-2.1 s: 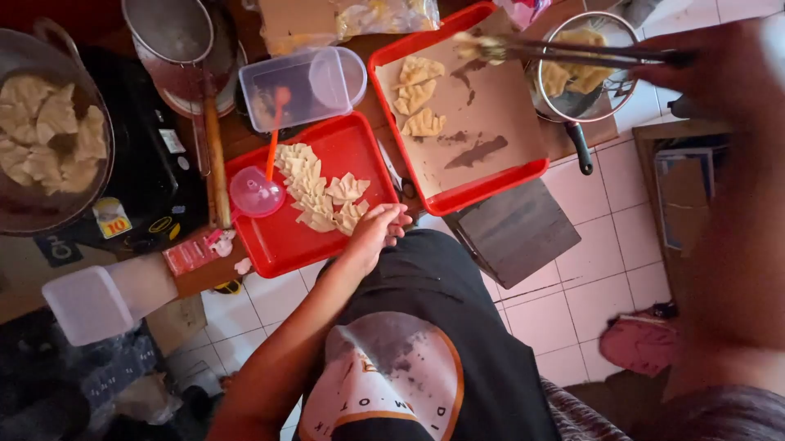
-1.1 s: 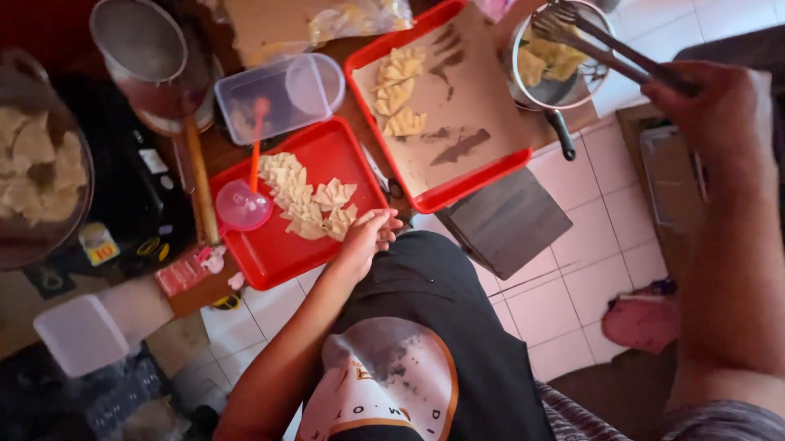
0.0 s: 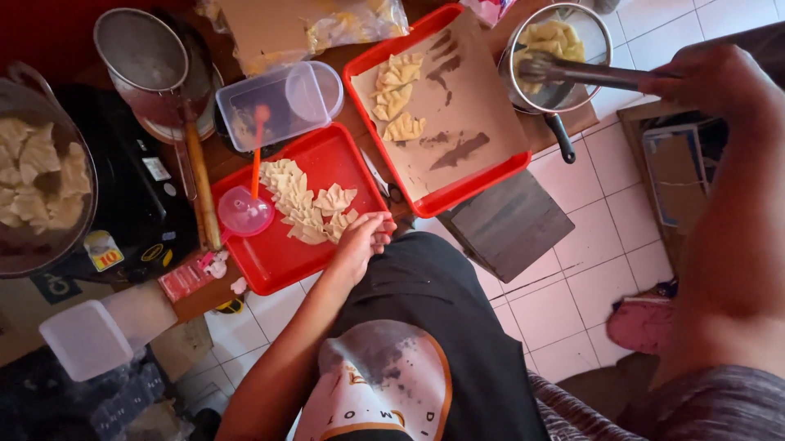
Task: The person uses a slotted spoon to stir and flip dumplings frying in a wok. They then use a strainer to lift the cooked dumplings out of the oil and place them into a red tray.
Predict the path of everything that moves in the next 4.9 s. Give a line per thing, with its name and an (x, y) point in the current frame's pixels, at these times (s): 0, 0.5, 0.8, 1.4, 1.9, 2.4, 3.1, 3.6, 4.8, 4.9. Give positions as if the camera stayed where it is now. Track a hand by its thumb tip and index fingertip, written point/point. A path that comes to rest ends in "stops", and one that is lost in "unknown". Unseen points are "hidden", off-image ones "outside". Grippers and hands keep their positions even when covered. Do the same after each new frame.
metal slotted tongs: (589, 75) (521, 84) (455, 116) (618, 65) (607, 68) (618, 59) (471, 165) (473, 191) (465, 186) (484, 186)
fried dumpling: (534, 66) (452, 70) (398, 107) (421, 109) stops
fried dumpling: hidden hidden hidden hidden (532, 59) (540, 40) (401, 135) (409, 154) (407, 162) (408, 162)
left hand: (380, 218)/(389, 216) (389, 210)/(398, 212) (381, 214)/(388, 213) (389, 214)/(399, 214) (381, 218)/(391, 218) (382, 215)/(391, 214) (388, 211)/(396, 209) (397, 214)/(403, 213) (393, 212)/(400, 211) (390, 210)/(397, 210)
right hand: (644, 87)/(660, 92) (574, 108)/(579, 85) (497, 136)/(498, 122) (649, 98)/(665, 82) (651, 83)/(664, 75) (660, 84)/(665, 69) (503, 193)/(507, 175) (496, 213)/(500, 199) (497, 206)/(498, 209) (523, 207)/(526, 208)

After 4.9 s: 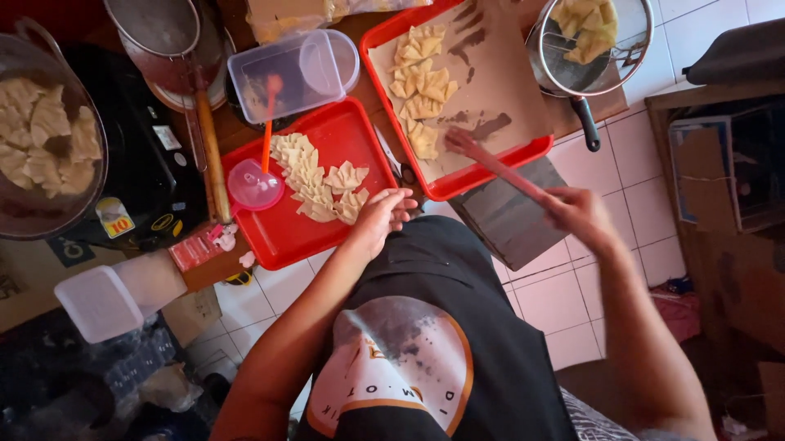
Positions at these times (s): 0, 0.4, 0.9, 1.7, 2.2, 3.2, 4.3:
metal slotted tongs: (500, 170) (667, 72) (629, 80) (463, 52) (437, 45) (635, 35) (626, 2)
fried dumpling: hidden hidden (587, 41) (402, 39) (392, 53) stops
fried dumpling: hidden hidden hidden hidden hidden (584, 16) outside
left hand: (402, 191)/(409, 191) (416, 190)/(424, 191) (398, 190)/(409, 191) (395, 196)/(403, 196) (373, 203)/(381, 201) (399, 196)/(409, 195) (398, 197)/(406, 197)
right hand: (540, 195)/(543, 195) (699, 114)/(705, 121) (652, 104)/(655, 133) (513, 77)/(517, 56) (484, 54)/(477, 35) (664, 66)/(685, 40) (670, 28)/(666, 9)

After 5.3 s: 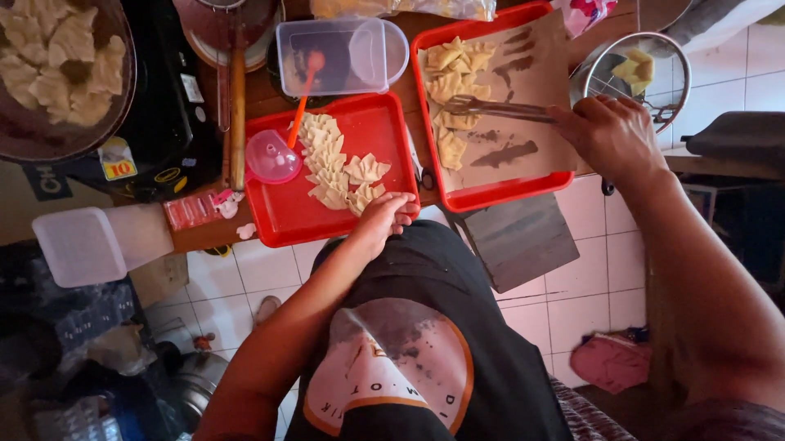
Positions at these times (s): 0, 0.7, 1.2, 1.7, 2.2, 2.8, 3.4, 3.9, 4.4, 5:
metal slotted tongs: (503, 110) (713, 116) (708, 94) (501, 125) (515, 163) (185, 133) (47, 95) (34, 91) (50, 120) (101, 88)
fried dumpling: (634, 70) (634, 70) (640, 54) (447, 112) hidden hidden hidden hidden hidden hidden
left hand: (406, 196)/(414, 199) (424, 195)/(431, 199) (410, 194)/(418, 196) (404, 194)/(412, 197) (411, 191)/(416, 195) (321, 192)/(323, 191) (141, 225)/(157, 215) (119, 216)/(135, 206) (70, 206)/(93, 192) (228, 159)/(213, 156)
right hand: (558, 127)/(556, 109) (742, 152)/(766, 132) (738, 124)/(741, 120) (548, 152)/(542, 135) (577, 187)/(581, 164) (267, 146)/(280, 162) (66, 95)/(106, 110) (76, 122)/(72, 96) (100, 151)/(84, 127) (149, 126)/(141, 92)

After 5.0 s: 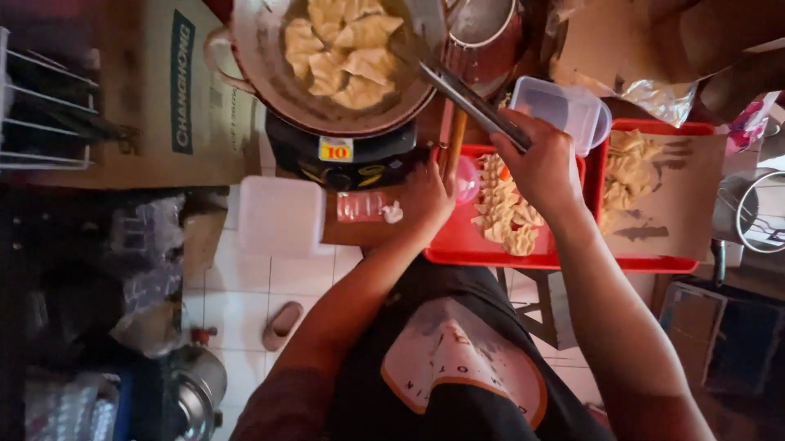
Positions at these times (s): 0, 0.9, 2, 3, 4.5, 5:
metal slotted tongs: (464, 96) (477, 78) (557, 16) (423, 61) (376, 41) (350, 35)
mesh strainer with thin metal handle: (481, 18) (488, 9) (443, 8) (318, 5) outside outside
left hand: (451, 175)/(433, 168) (442, 110)/(435, 111) (379, 170)/(379, 176) (312, 158)/(287, 130) (255, 136)/(240, 114) (231, 131)/(223, 118)
right hand: (493, 139)/(503, 111) (521, 124)/(521, 101) (593, 96)/(582, 79) (452, 100)/(462, 89) (412, 70)/(419, 60) (397, 103)/(398, 80)

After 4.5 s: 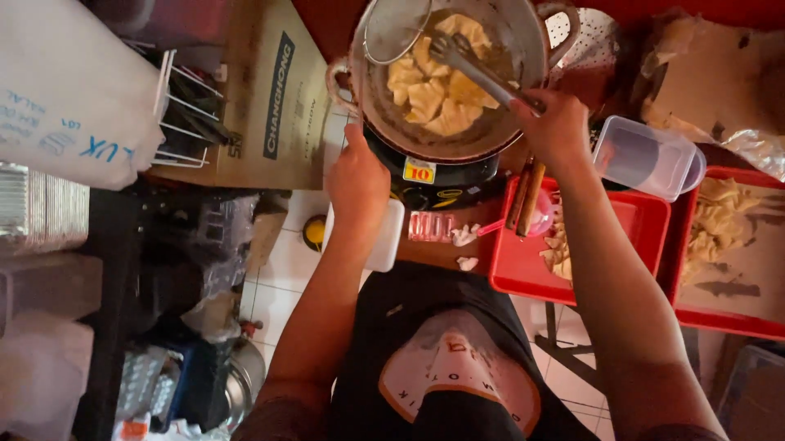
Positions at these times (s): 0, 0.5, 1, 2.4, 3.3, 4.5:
metal slotted tongs: (482, 74) (461, 67) (450, 112) (460, 104) (453, 108) (490, 111)
mesh strainer with thin metal handle: (396, 29) (377, 33) (368, 45) (383, 38) (374, 40) (384, 44)
left hand: (364, 153)/(353, 132) (344, 147)/(337, 134) (329, 154)/(322, 142) (348, 155)/(338, 131) (343, 165)/(331, 150) (365, 193)/(352, 169)
right hand: (514, 103)/(522, 94) (496, 133)/(501, 112) (472, 149)/(475, 134) (481, 134)/(488, 134) (477, 145)/(486, 134) (524, 149)/(537, 146)

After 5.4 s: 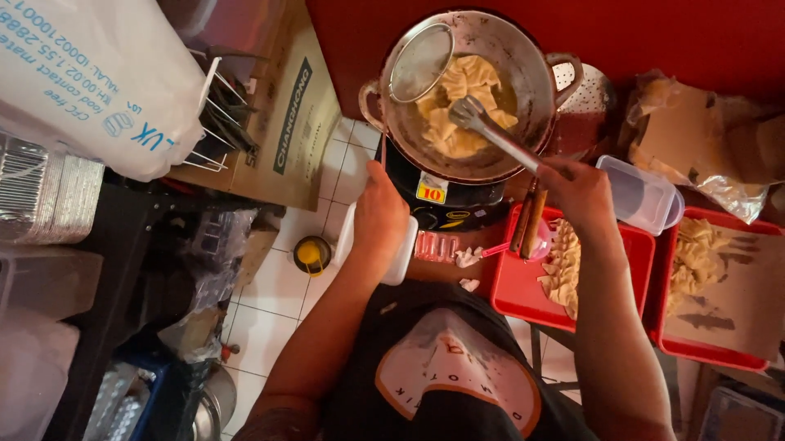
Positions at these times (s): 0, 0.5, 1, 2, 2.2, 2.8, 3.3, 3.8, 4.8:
metal slotted tongs: (500, 138) (467, 158) (481, 149) (536, 146) (544, 141) (555, 151) (541, 102) (533, 115) (489, 118)
mesh strainer with thin metal handle: (421, 64) (423, 64) (432, 74) (432, 82) (430, 88) (433, 77) (436, 53) (435, 51) (421, 53)
left hand: (394, 196)/(383, 174) (394, 198)/(382, 176) (396, 204)/(387, 182) (408, 215)/(400, 202) (413, 222)/(401, 205) (419, 210)/(410, 202) (413, 191)/(404, 178) (399, 179)/(395, 170) (377, 170)/(374, 164)
right hand: (534, 170)/(542, 163) (501, 197)/(503, 177) (503, 186)/(507, 168) (590, 154)/(584, 151) (596, 152)/(588, 142) (600, 172)/(590, 147) (569, 142)/(573, 119) (557, 148)/(564, 135) (514, 152)/(519, 155)

